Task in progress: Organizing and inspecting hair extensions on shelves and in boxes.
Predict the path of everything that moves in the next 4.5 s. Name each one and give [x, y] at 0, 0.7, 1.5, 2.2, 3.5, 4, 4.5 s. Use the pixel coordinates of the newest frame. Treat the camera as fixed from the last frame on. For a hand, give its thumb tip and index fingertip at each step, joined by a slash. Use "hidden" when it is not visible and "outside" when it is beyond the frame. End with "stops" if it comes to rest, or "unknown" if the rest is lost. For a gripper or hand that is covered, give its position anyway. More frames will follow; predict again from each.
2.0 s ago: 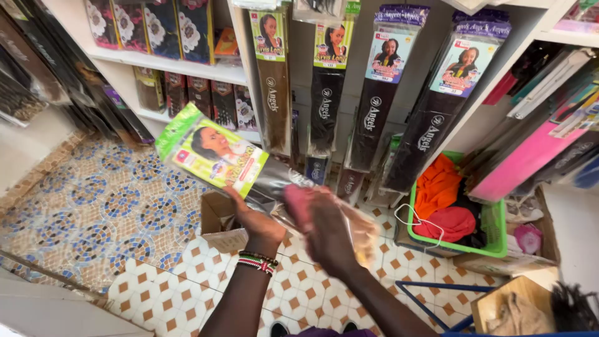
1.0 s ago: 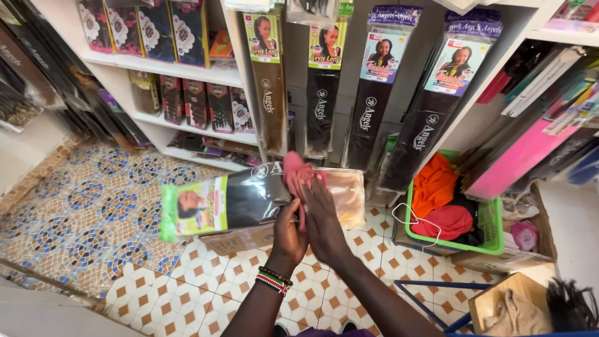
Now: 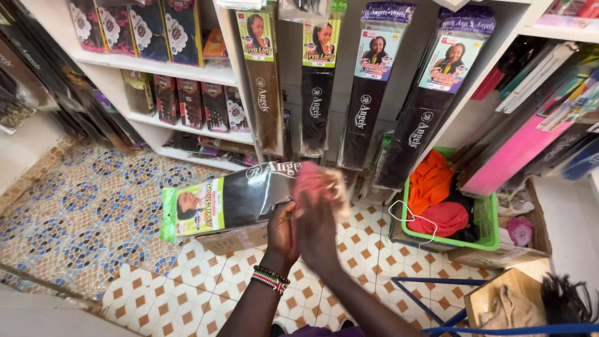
dark hair extension pack with green label: [257, 198] [271, 190] [294, 194] [318, 206] [332, 203] [342, 208] [363, 215]
pink cleaning cloth: [314, 183] [338, 199] [310, 188] [299, 157] [293, 191] [304, 194] [321, 180]
left hand: [290, 204]/[297, 200] [269, 199]/[272, 195] [323, 209]/[289, 162] [300, 200]/[287, 157] [292, 182]/[320, 162] [288, 187]/[320, 176] [307, 192]/[331, 167]
right hand: [303, 212]/[310, 189] [338, 187]/[335, 176] [303, 189]/[305, 176] [299, 193]/[311, 167] [307, 216]/[317, 187] [313, 216]/[321, 187] [334, 205]/[338, 173]

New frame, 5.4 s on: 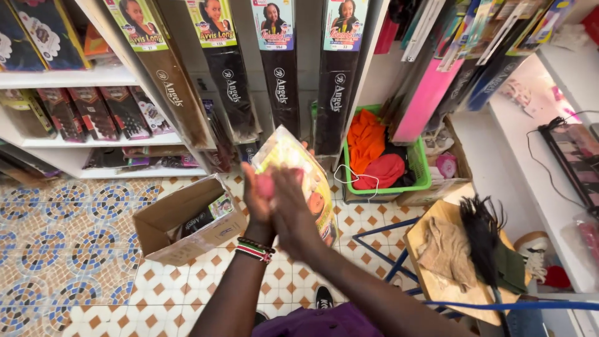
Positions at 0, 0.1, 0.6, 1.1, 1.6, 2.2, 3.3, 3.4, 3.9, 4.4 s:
dark hair extension pack with green label: [307, 187] [312, 190] [278, 181] [282, 175] [240, 158] [265, 166] [257, 161] [249, 159] [248, 162] [207, 159]
pink cleaning cloth: [269, 183] [268, 181] [285, 147] [312, 142] [258, 164] [271, 139] [283, 137] [244, 160] [294, 163] [271, 163]
left hand: [243, 165]/[296, 148] [242, 169]/[297, 148] [269, 178]/[281, 159] [253, 170]/[273, 153] [220, 161]/[248, 140] [249, 168]/[278, 151] [254, 178]/[283, 162] [248, 180]/[278, 160] [238, 173]/[266, 159] [269, 179]/[293, 165]
right hand: [280, 197]/[280, 167] [282, 191]/[280, 167] [291, 166]/[288, 139] [310, 154]/[314, 159] [274, 183]/[272, 148] [274, 167]/[277, 141] [280, 159]/[290, 133] [259, 185]/[258, 157] [294, 186]/[302, 162] [282, 184]/[287, 166]

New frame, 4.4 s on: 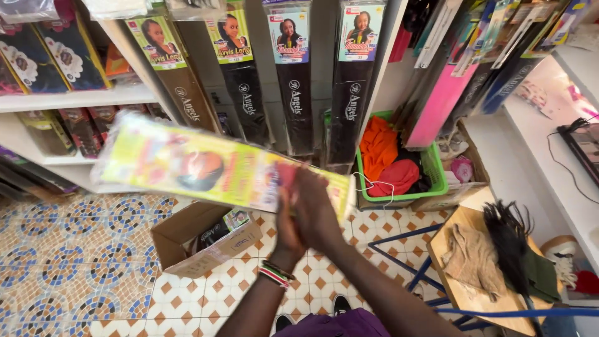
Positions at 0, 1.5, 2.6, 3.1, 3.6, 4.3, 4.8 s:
dark hair extension pack with green label: [225, 173] [244, 194] [287, 176] [350, 192] [433, 213] [414, 196] [314, 207]
pink cleaning cloth: [287, 176] [319, 170] [374, 208] [415, 241] [478, 273] stops
left hand: [285, 191]/[308, 177] [297, 204]/[315, 195] [343, 220]/[354, 215] [388, 241]/[394, 232] [442, 263]/[445, 261] [410, 217]/[412, 218] [325, 202]/[335, 207]
right hand: [299, 197]/[303, 179] [309, 191]/[327, 165] [389, 186]/[391, 195] [433, 232]/[429, 227] [483, 265]/[492, 268] [442, 240]/[429, 215] [360, 216]/[346, 197]

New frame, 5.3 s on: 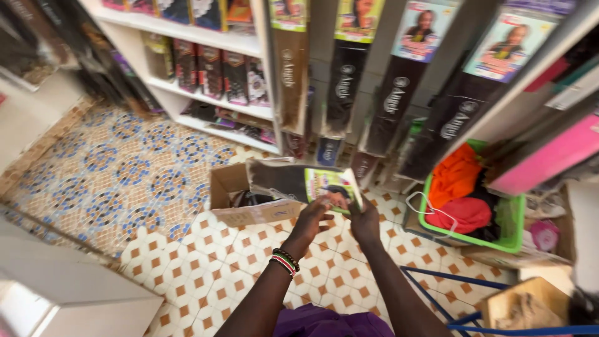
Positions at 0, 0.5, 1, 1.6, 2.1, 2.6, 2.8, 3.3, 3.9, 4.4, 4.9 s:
dark hair extension pack with green label: [304, 184] [270, 179] [261, 156] [251, 159] [252, 171] [265, 178] [262, 180] [262, 180] [262, 180] [262, 180] hidden
left hand: [325, 203]/[324, 195] [287, 210]/[291, 204] [267, 191]/[270, 189] [271, 198]/[271, 196] [267, 199]/[267, 198] [269, 197]/[270, 196] [275, 195]/[276, 193] [282, 187]/[281, 184] [273, 163]/[273, 152] [280, 130]/[278, 119] [357, 103]/[354, 85]
right hand: [348, 200]/[348, 190] [319, 193]/[317, 190] [301, 177]/[302, 173] [289, 185]/[290, 183] [285, 191]/[288, 187] [305, 195]/[306, 190] [308, 197]/[308, 192] [303, 198]/[306, 193] [277, 155]/[286, 145] [287, 127]/[300, 115] [368, 100]/[391, 85]

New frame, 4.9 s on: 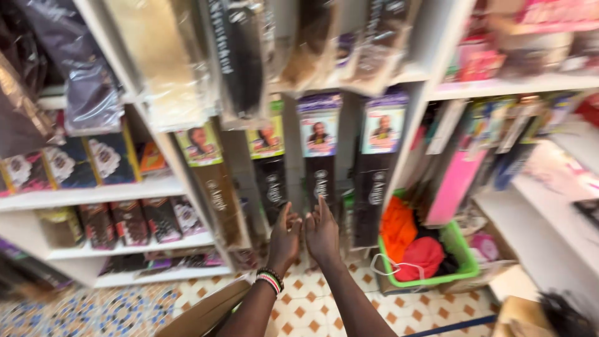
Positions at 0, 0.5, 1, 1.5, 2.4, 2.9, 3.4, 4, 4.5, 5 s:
left hand: [299, 219]/[288, 203] [385, 121]/[373, 97] outside outside outside outside outside outside outside outside
right hand: [309, 215]/[322, 195] [399, 115]/[419, 89] outside outside outside outside outside outside outside outside

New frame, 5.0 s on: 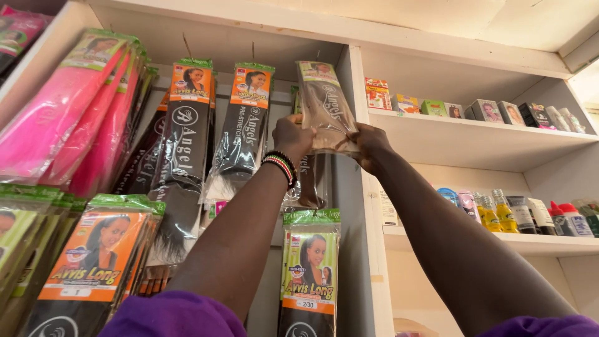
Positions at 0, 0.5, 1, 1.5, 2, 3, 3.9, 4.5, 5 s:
black-brown hair extension pack with green label: [327, 106] [331, 98] [332, 82] [316, 99] [306, 155] outside hidden hidden hidden
left hand: [314, 129]/[303, 116] [316, 128]/[305, 115] [322, 114]/[313, 100] [319, 117]/[312, 121] [302, 159]/[284, 142] outside unknown
right hand: [352, 131]/[351, 123] [359, 127]/[353, 118] [363, 113]/[355, 103] [349, 131]/[344, 126] [345, 203]/[342, 191] outside unknown

